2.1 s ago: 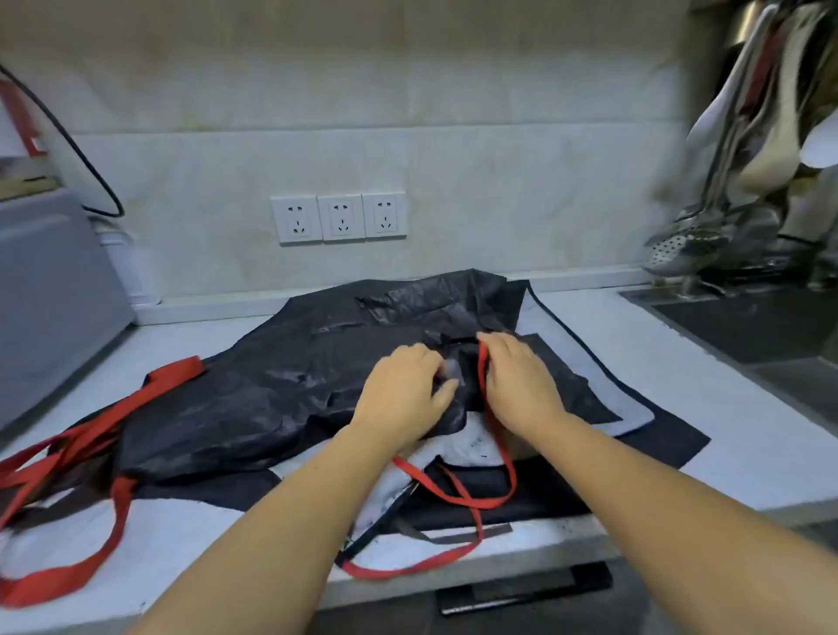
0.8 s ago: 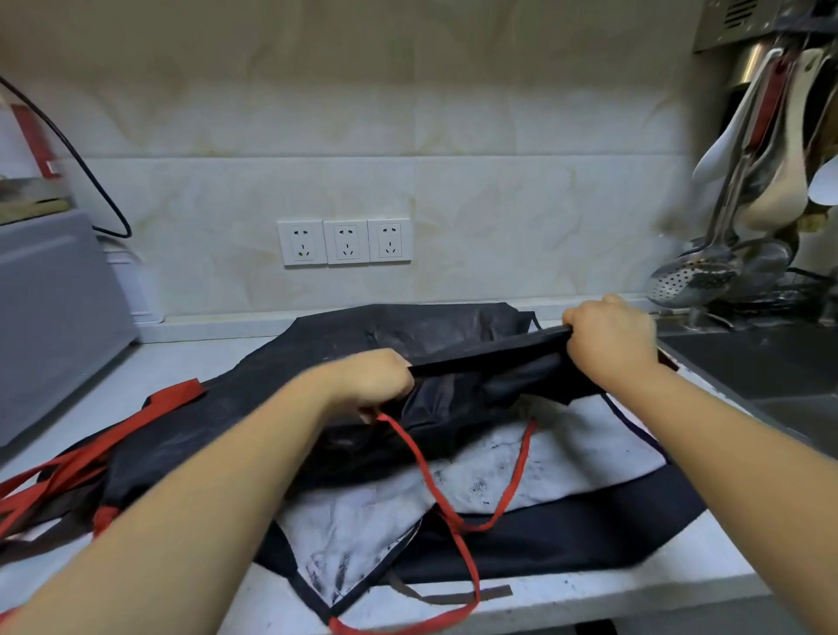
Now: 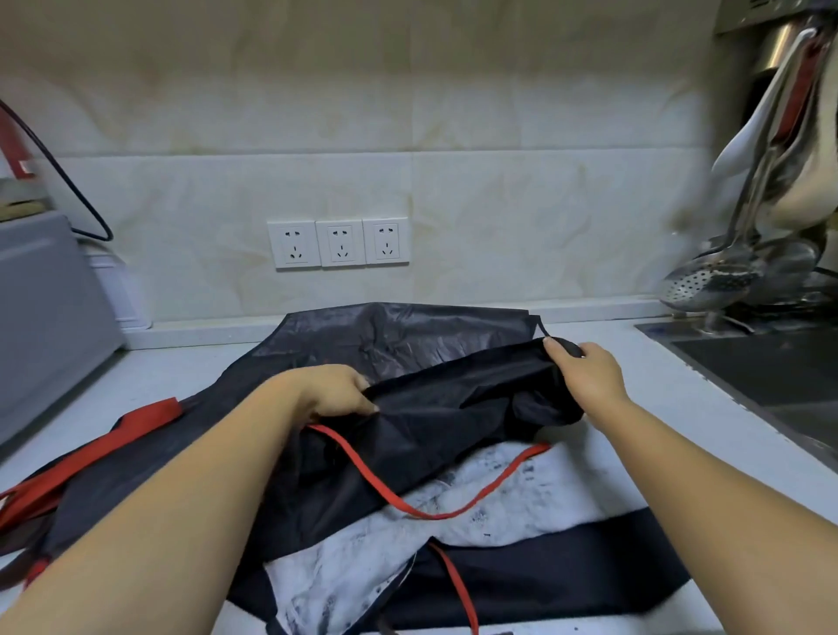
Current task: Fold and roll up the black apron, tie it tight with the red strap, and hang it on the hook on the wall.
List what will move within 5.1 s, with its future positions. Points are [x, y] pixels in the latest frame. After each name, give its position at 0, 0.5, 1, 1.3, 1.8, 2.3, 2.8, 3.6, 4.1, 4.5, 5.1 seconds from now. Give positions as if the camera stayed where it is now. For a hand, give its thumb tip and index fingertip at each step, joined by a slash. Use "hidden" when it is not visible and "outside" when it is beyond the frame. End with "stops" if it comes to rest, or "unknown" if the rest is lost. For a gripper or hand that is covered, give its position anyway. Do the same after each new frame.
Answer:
black apron with red straps: [373, 426] [391, 364] [412, 401] [341, 390] [336, 389] [343, 390] [353, 436] [390, 451] [342, 434] [364, 423] [369, 429]
left hand: [378, 401]/[369, 415] [357, 325]/[348, 329] [428, 351]/[414, 340] [451, 423]/[434, 382] [432, 398]/[425, 393] [464, 434]/[452, 422] [516, 530]/[507, 467] [364, 430]/[384, 429] [335, 443]/[316, 451] [383, 445]/[344, 433] [231, 356]/[301, 400]
right hand: [548, 334]/[559, 361] [555, 286]/[576, 288] [551, 348]/[544, 391] [508, 382]/[519, 397] [575, 333]/[568, 343] [615, 330]/[628, 341] [523, 445]/[544, 418] [435, 452]/[421, 407] [341, 404]/[350, 424] [381, 447]/[392, 431] [385, 451]/[390, 427]

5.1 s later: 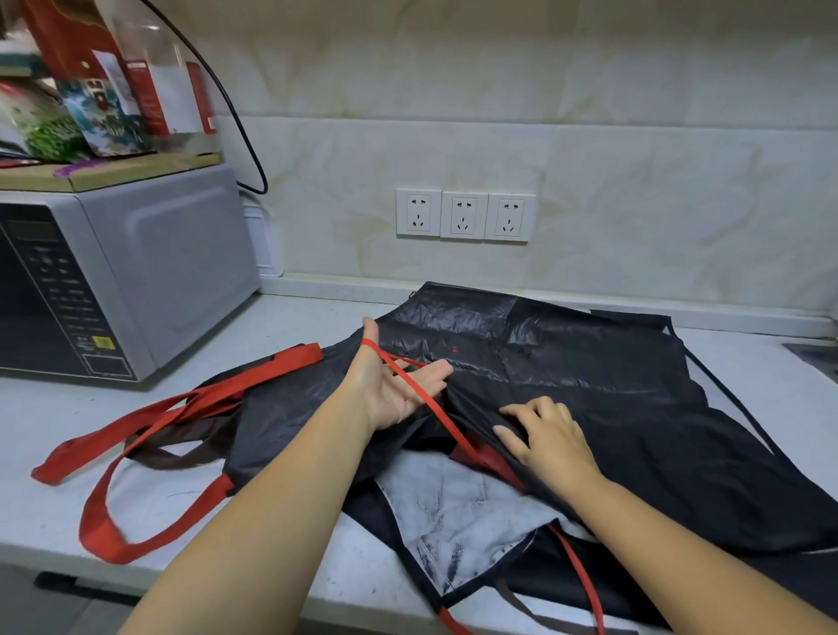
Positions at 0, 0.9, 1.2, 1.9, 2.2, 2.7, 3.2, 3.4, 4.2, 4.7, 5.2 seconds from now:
black apron with red straps: [484, 399] [457, 416] [478, 420] [481, 423] [491, 419] [495, 424] [495, 424] [494, 426] [482, 422] [465, 405] [473, 420]
left hand: [372, 309]/[420, 361] [376, 496]/[385, 487] [468, 439]/[469, 406] [681, 492]/[658, 439] [757, 516]/[724, 453] [759, 514]/[730, 457] [760, 518]/[733, 457] [768, 525]/[741, 459] [652, 449]/[642, 417] [596, 435]/[588, 402] [570, 392]/[573, 382]
right hand: [497, 423]/[500, 402] [482, 496]/[488, 481] [484, 446]/[480, 429] [744, 446]/[734, 414] [795, 450]/[815, 474] [802, 446]/[786, 467] [774, 469]/[779, 490] [790, 444]/[798, 458] [693, 426]/[694, 412] [557, 328]/[557, 292] [567, 361]/[571, 358]

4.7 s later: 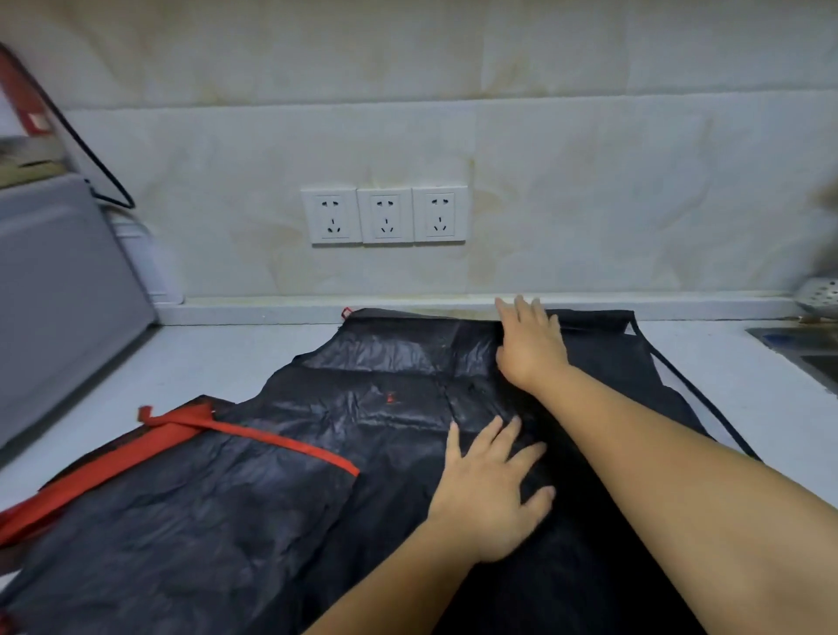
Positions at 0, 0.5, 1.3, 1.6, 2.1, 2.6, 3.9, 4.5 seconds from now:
black apron with red straps: [399, 452] [407, 475] [457, 483] [453, 486] [438, 501] [408, 506] [398, 498] [393, 496]
left hand: [550, 483]/[541, 436] [517, 431]/[521, 415] [431, 439]/[431, 416] [431, 424]/[404, 380] [415, 420]/[392, 379] [278, 406]/[254, 385] [270, 383]/[278, 375] [253, 355]/[263, 352]
right hand: [503, 343]/[500, 299] [513, 389]/[517, 384] [509, 377]/[504, 353] [528, 393]/[519, 386] [507, 425]/[515, 433] [461, 454]/[472, 415] [410, 451]/[397, 418] [405, 450]/[397, 417]

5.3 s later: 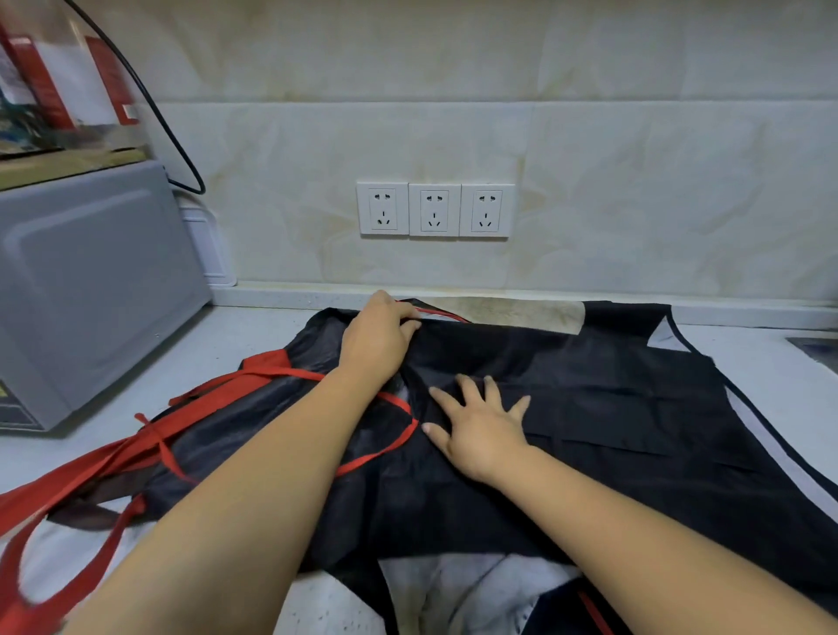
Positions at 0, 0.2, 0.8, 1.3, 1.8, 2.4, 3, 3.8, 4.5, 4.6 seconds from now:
black apron with red straps: [432, 452] [432, 451] [482, 469] [442, 446] [460, 455] [441, 470] [434, 470] [443, 470] [428, 471] [423, 468]
left hand: [416, 320]/[419, 319] [412, 358]/[416, 354] [486, 384]/[479, 377] [577, 449]/[571, 411] [611, 472]/[602, 424] [316, 385]/[343, 368] [304, 363]/[318, 339] [420, 437]/[422, 405] [350, 451]/[361, 447] [321, 447]/[340, 446]
right hand: [425, 421]/[434, 386] [448, 411]/[453, 389] [657, 385]/[629, 385] [675, 424]/[655, 389] [699, 393]/[687, 361] [457, 422]/[458, 388] [454, 428]/[451, 393] [453, 422]/[445, 393] [454, 583]/[443, 533] [458, 549]/[445, 524]

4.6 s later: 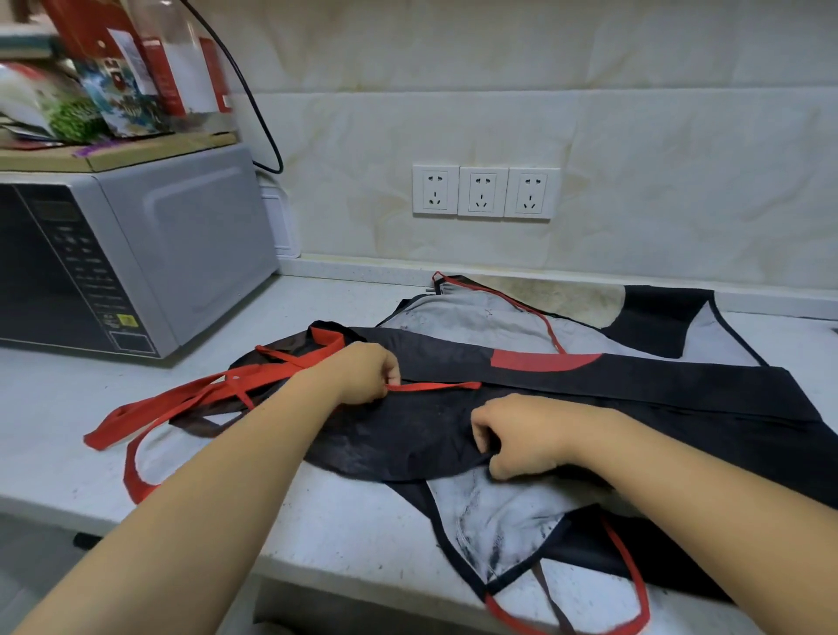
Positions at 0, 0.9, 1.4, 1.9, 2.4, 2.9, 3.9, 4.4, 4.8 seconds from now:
black apron with red straps: [465, 406] [474, 382] [461, 380] [452, 382] [449, 381] [494, 390] [471, 382] [482, 380] [489, 378]
left hand: [379, 385]/[394, 387] [405, 377]/[391, 367] [321, 373]/[316, 381] [310, 403]/[293, 391] [284, 361]/[292, 364] [488, 382]/[497, 361] [699, 398]/[685, 381] [767, 392]/[769, 374] [775, 388]/[786, 378]
right hand: [493, 467]/[483, 448] [484, 372]/[485, 356] [459, 386]/[468, 355] [459, 387]/[467, 357] [459, 388]/[467, 358] [505, 364]/[502, 345] [798, 414]/[795, 403] [817, 418]/[837, 428] [828, 430]/[820, 412]

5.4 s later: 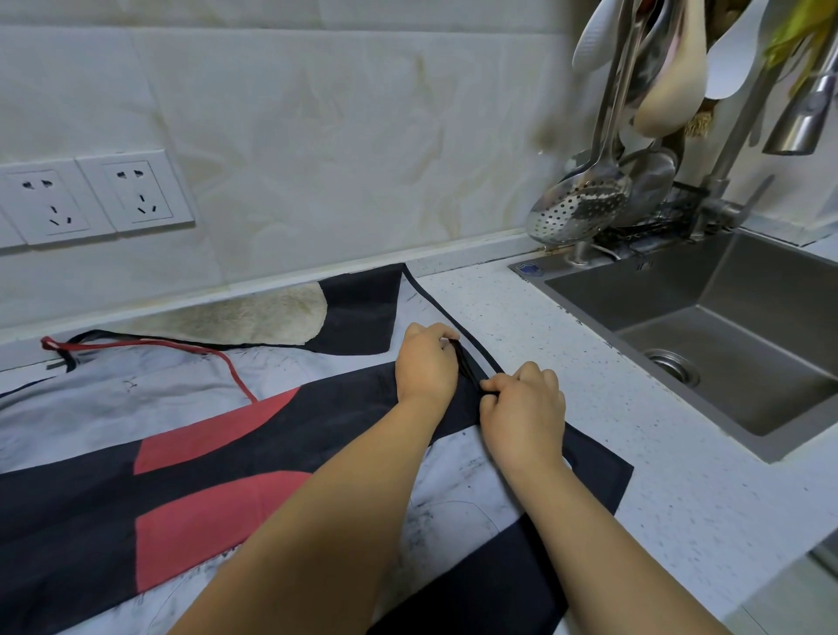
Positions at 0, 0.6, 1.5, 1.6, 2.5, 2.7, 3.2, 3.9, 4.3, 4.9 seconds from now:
left hand: [437, 341]/[455, 337] [440, 352]/[460, 335] [457, 374]/[454, 382] [459, 372]/[452, 389] [447, 361]/[436, 368] [446, 367]/[436, 370] [435, 376]/[440, 353] [404, 371]/[413, 382] [407, 374]/[413, 375] [397, 399]/[415, 372]
right hand: [501, 389]/[485, 378] [495, 380]/[497, 373] [495, 389]/[483, 406] [504, 390]/[498, 404] [483, 388]/[485, 403] [475, 391]/[488, 394] [452, 388]/[437, 377] [453, 397]/[446, 400] [444, 391]/[439, 402] [433, 390]/[426, 401]

